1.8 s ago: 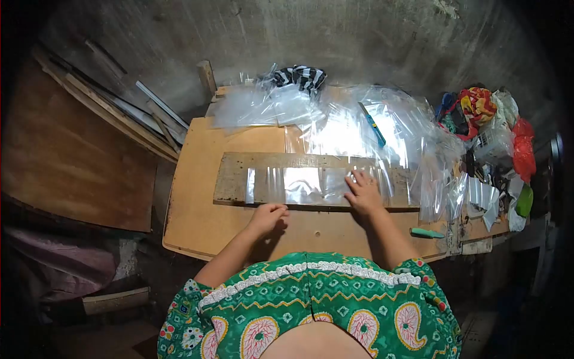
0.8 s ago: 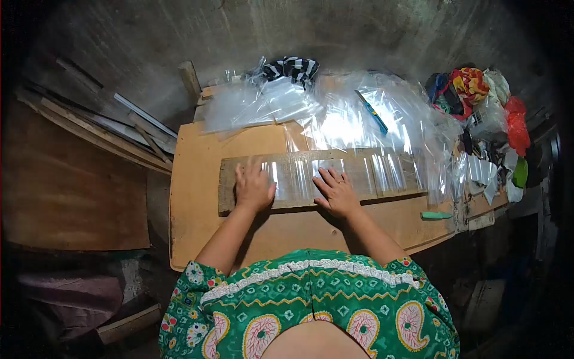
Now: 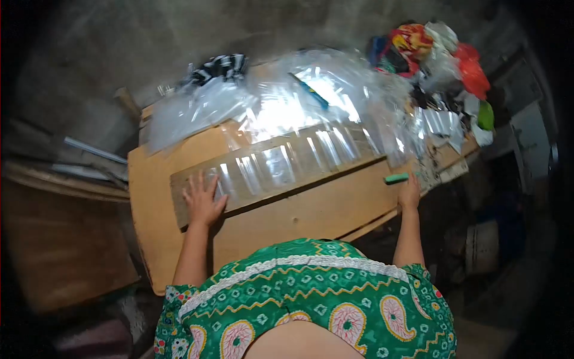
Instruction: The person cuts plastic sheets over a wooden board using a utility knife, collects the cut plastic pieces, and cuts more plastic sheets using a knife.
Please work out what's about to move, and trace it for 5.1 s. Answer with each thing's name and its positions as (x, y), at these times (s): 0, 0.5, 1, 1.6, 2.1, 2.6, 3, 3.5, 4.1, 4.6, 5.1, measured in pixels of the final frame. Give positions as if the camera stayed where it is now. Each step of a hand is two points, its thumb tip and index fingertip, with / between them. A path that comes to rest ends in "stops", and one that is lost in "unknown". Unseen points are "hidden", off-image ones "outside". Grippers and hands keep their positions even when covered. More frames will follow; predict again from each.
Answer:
long clear plastic strip: (289, 162) (282, 161) (277, 162) (289, 156) (278, 165) (290, 160) (293, 157) (290, 158) (268, 175) (254, 185) (258, 181)
mint green knife: (401, 178) (392, 182) (291, 169) (256, 139) (287, 140) (267, 158) (269, 157) (263, 151) (268, 145) (253, 162) (260, 159)
left hand: (225, 199)/(216, 176) (224, 192)/(214, 171) (233, 191)/(221, 168) (238, 194)/(226, 169) (240, 194)/(229, 171) (240, 196)/(229, 172) (239, 197)/(230, 173) (237, 199)/(229, 174) (236, 202)/(225, 175) (216, 211)/(205, 185) (236, 198)/(223, 176)
right hand: (401, 184)/(407, 168) (401, 181)/(397, 174) (306, 166)/(310, 158) (261, 143)/(265, 146) (282, 140)/(287, 142) (256, 158)/(256, 160) (272, 166)/(273, 168) (270, 170)/(272, 172) (270, 162)/(273, 165) (257, 173)/(259, 175) (262, 169)/(265, 171)

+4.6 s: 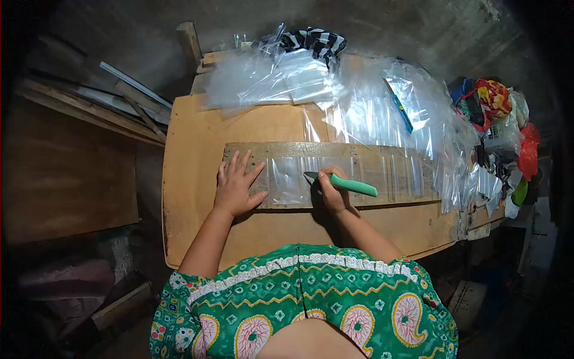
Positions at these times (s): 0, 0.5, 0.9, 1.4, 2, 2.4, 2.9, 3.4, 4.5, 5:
long clear plastic strip: (312, 183) (317, 181) (323, 181) (323, 180) (311, 180) (313, 179) (312, 178) (306, 178) (302, 179) (301, 180)
mint green knife: (342, 183) (346, 181) (354, 182) (358, 171) (350, 176) (352, 175) (360, 172) (350, 175) (341, 175) (340, 175)
left hand: (263, 194)/(261, 163) (288, 188)/(284, 161) (289, 190)/(285, 162) (281, 188)/(278, 160) (260, 188)/(256, 160) (260, 188)/(257, 161) (251, 189)/(247, 161) (234, 189)/(229, 162) (267, 180)/(265, 155) (283, 189)/(279, 161)
right hand: (320, 174)/(322, 176) (326, 171)/(328, 175) (334, 172)/(336, 176) (337, 164)/(338, 167) (328, 168)/(330, 171) (331, 169)/(332, 172) (338, 164)/(339, 168) (329, 167)/(331, 170) (320, 166)/(322, 170) (319, 167)/(320, 170)

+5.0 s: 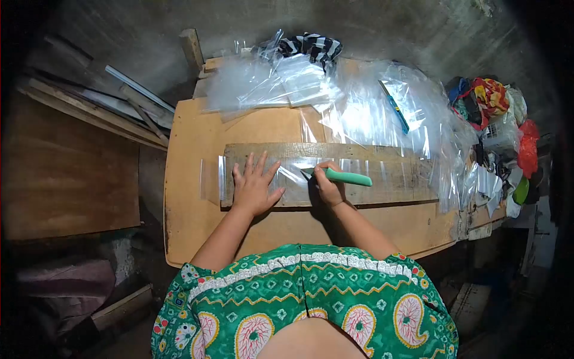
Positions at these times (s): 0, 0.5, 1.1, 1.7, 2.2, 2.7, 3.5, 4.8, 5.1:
mint green knife: (337, 176) (345, 178) (351, 176) (354, 178) (350, 180) (352, 176) (348, 178) (345, 179) (351, 179)
left hand: (280, 190)/(277, 162) (285, 193)/(282, 163) (284, 192)/(281, 163) (284, 191)/(281, 163) (284, 190)/(280, 162) (268, 193)/(265, 165) unknown
right hand: (316, 168)/(317, 171) (324, 169)/(326, 171) (330, 169)/(332, 172) (333, 169)/(333, 173) (329, 171)/(331, 175) (332, 168)/(332, 170) (326, 169)/(327, 172) (324, 172)/(325, 175) (329, 171)/(329, 174)

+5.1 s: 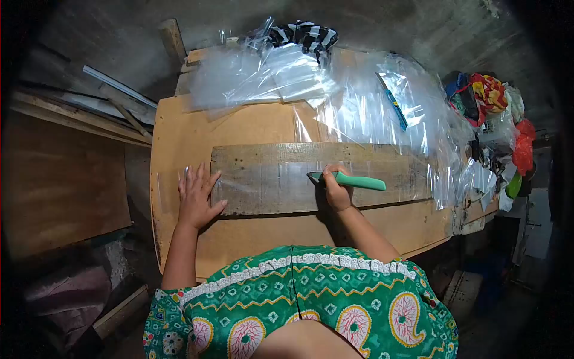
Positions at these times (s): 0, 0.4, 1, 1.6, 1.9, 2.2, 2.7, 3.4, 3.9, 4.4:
mint green knife: (348, 180) (345, 182) (335, 180) (338, 174) (345, 176) (346, 176) (355, 174) (346, 175) (344, 181) (344, 175)
right hand: (325, 172)/(325, 175) (323, 173)/(325, 176) (310, 174)/(313, 177) (314, 170)/(316, 172) (321, 171)/(323, 173) (322, 171)/(325, 174) (328, 168)/(329, 171) (323, 168)/(323, 171) stops

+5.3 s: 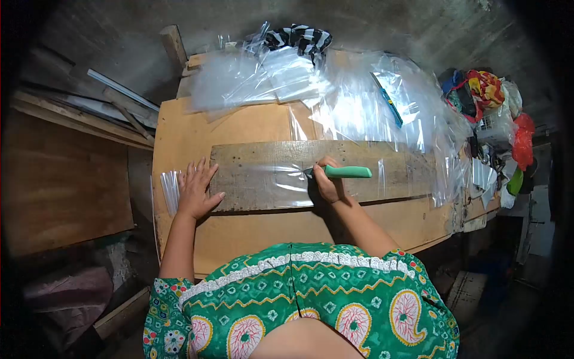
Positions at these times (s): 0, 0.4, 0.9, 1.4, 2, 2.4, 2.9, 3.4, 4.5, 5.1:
left hand: (221, 196)/(214, 165) (188, 180)/(176, 158) (278, 189)/(271, 160) (280, 188)/(274, 158) unknown
right hand: (316, 166)/(318, 168) (315, 161)/(318, 163) (303, 165)/(305, 166) (311, 163)/(314, 165) (320, 164)/(322, 168) (316, 168)/(319, 170) (317, 164)/(318, 166) (323, 162)/(324, 165) (314, 164)/(316, 167) (319, 164)/(322, 166)

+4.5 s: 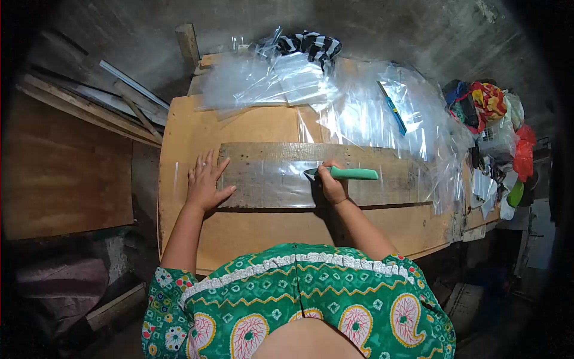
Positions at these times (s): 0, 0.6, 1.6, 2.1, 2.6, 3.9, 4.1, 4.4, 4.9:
mint green knife: (342, 173) (347, 173) (347, 177) (346, 177) (357, 170) (348, 174) (346, 175) (348, 175) (357, 170)
left hand: (232, 190)/(226, 159) (230, 189)/(226, 159) (229, 189)/(225, 159) (229, 188)/(224, 157) (224, 189)/(222, 157) (282, 191)/(279, 162) (282, 191)/(279, 161) (282, 191)/(279, 161) (275, 190)/(271, 160)
right hand: (320, 167)/(321, 170) (325, 168)/(327, 170) (326, 168)/(327, 172) (325, 168)/(327, 173) (336, 163)/(336, 167) (324, 169)/(326, 170) (324, 169)/(326, 171) (326, 168)/(326, 172) (333, 164)/(333, 169)

